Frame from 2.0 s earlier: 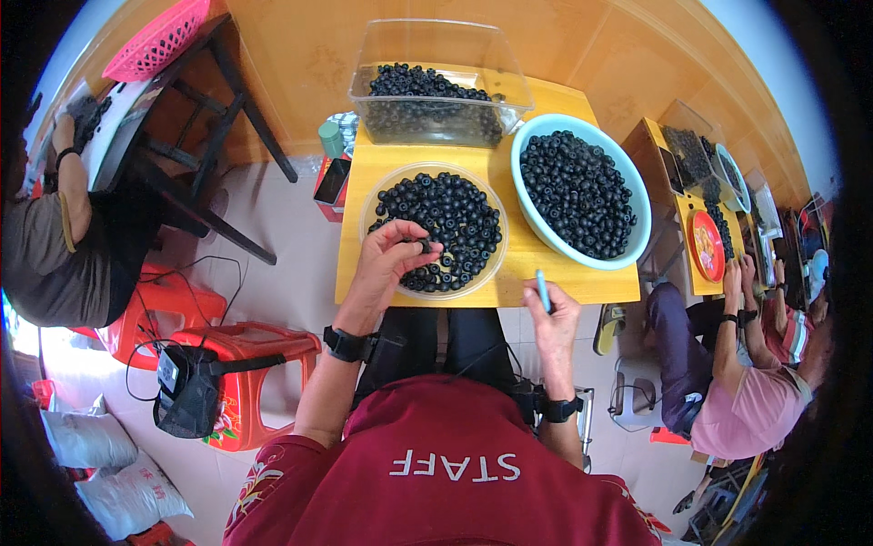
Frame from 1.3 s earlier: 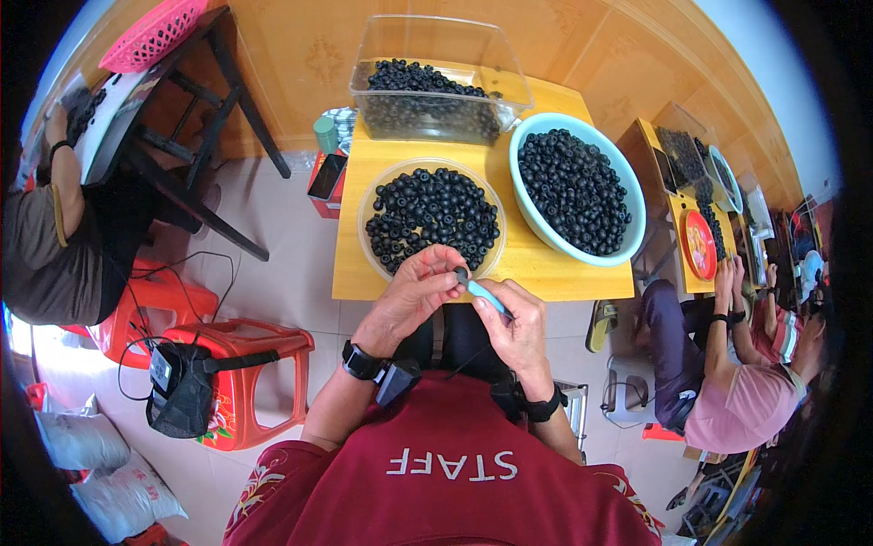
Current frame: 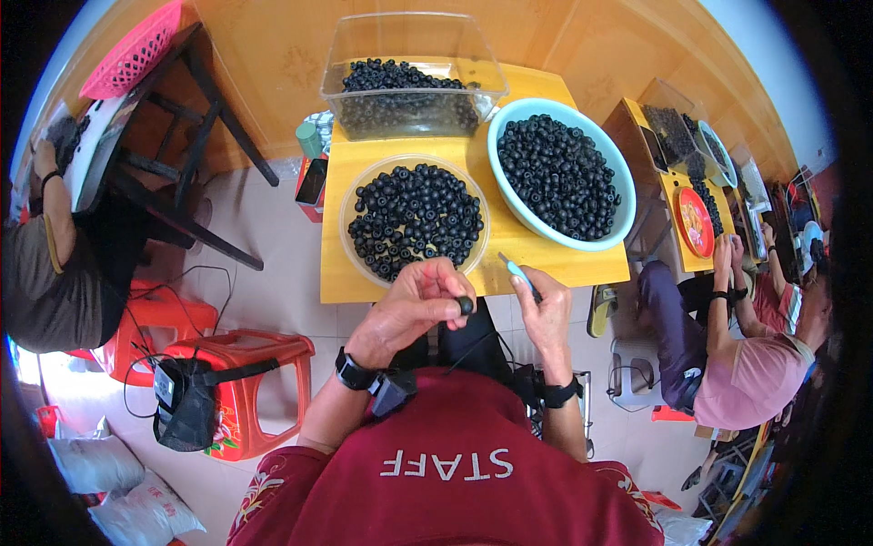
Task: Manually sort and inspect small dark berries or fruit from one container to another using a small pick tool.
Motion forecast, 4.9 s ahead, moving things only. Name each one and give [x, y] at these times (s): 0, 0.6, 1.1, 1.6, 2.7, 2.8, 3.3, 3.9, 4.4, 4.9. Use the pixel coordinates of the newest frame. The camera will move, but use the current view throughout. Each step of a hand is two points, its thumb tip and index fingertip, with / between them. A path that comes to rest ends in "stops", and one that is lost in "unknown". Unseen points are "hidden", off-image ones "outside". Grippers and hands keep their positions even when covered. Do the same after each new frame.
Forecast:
small knife with light blue handle: [518, 276] [495, 299] [501, 290] [615, 170] [486, 288] [483, 288] [472, 293] [467, 291] [488, 297] [522, 282]
small dark round fruit: [465, 304] [470, 307] [483, 303] hidden hidden hidden hidden hidden hidden hidden
small dark round fruit: hidden hidden hidden hidden [434, 269] [432, 271] [434, 269] [440, 274] [460, 281] [467, 295]
left hand: [458, 309]/[457, 292] [464, 308]/[461, 292] [447, 286]/[445, 280] [388, 275]/[393, 263] [427, 272]/[435, 255] [426, 273]/[434, 254] [430, 275]/[429, 258] [431, 278]/[429, 264] [451, 283]/[444, 273] [458, 297]/[453, 286]
right hand: [516, 279]/[518, 272] [469, 316]/[468, 298] [481, 309]/[481, 296] [596, 179]/[607, 161] [472, 293]/[472, 281] [470, 295]/[470, 282] [461, 300]/[462, 286] [459, 297]/[461, 285] [479, 301]/[484, 288] [516, 288]/[518, 279]

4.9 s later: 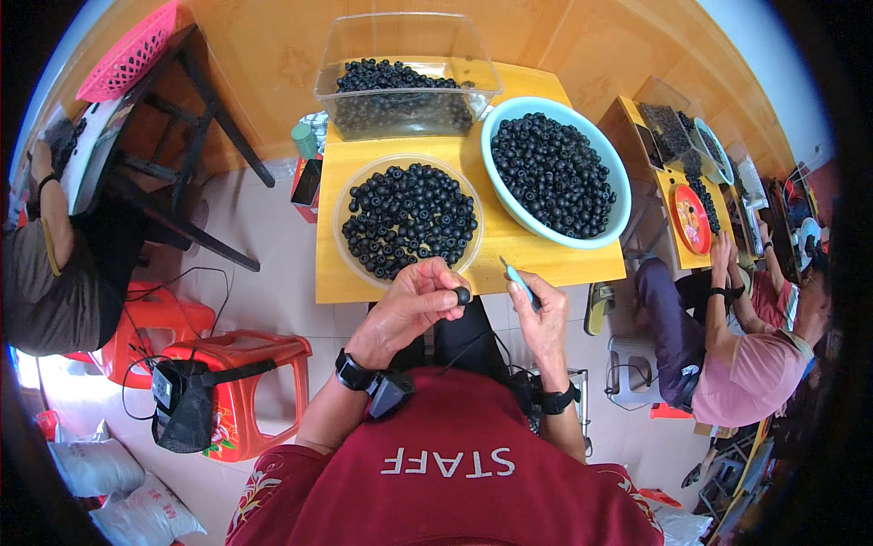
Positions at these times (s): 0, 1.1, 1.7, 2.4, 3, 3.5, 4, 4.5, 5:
small knife with light blue handle: [518, 283] [571, 227] [584, 222] [504, 277] [493, 284] [476, 295] [470, 296] [504, 279] [483, 306]
small dark round fruit: [462, 295] [548, 227] hidden hidden hidden hidden hidden hidden hidden
small dark round fruit: hidden hidden hidden hidden [430, 267] [439, 274] [443, 282] [455, 300] [455, 290]
left hand: [453, 298]/[449, 286] [398, 263]/[397, 255] [385, 259]/[388, 247] [410, 267]/[410, 254] [423, 267]/[429, 251] [431, 278]/[435, 258] [434, 284]/[436, 267] [445, 301]/[445, 289] [446, 292]/[446, 277]
right hand: [512, 288]/[514, 279] [538, 242]/[542, 229] [567, 225]/[573, 210] [494, 281]/[493, 274] [481, 287]/[480, 279] [467, 301]/[468, 289] [464, 302]/[468, 293] [497, 287]/[502, 283] [476, 313]/[482, 300]

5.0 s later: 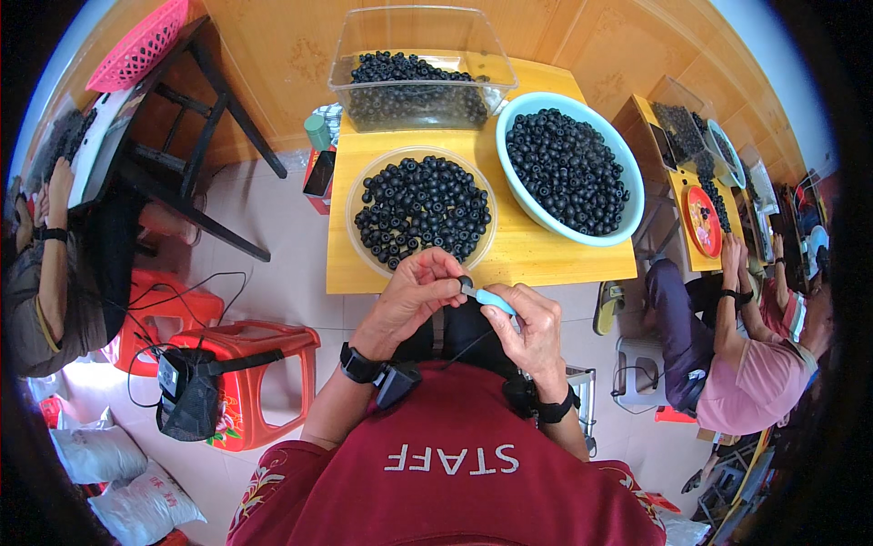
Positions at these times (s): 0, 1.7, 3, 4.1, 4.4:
small knife with light blue handle: [492, 300] [491, 303] [585, 239] [525, 277] [508, 282]
small dark round fruit: [465, 284] [467, 324] hidden hidden hidden
left hand: [456, 286]/[456, 271] [461, 323]/[458, 305] [440, 263]/[447, 249] [455, 256]/[450, 243] [453, 268]/[447, 252]
right hand: [485, 307]/[492, 294] [471, 328]/[466, 313] [573, 236]/[576, 226] [514, 281]/[514, 272] [499, 286]/[499, 275]

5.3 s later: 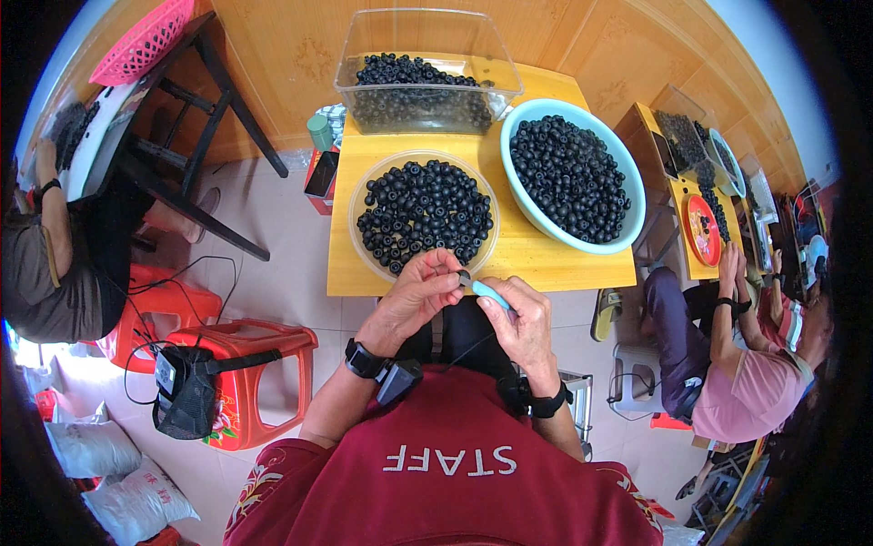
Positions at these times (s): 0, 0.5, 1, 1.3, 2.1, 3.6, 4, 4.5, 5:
small knife with light blue handle: [488, 293] [528, 280] [502, 291] [495, 295] [645, 202] [600, 240] stops
small dark round fruit: [464, 277] [472, 292] [473, 306] [471, 311] hidden hidden hidden hidden hidden
left hand: [456, 276]/[455, 267] [465, 294]/[461, 282] [469, 305]/[462, 294] [467, 310]/[460, 297] [452, 282]/[444, 274] [420, 213]/[436, 189] [432, 214]/[454, 191] [473, 228]/[495, 201] [467, 229]/[471, 221]
right hand: [482, 299]/[486, 288] [518, 285]/[521, 274] [481, 308]/[477, 300] [478, 312]/[475, 304] [629, 206]/[639, 191] [587, 241]/[591, 236] stops

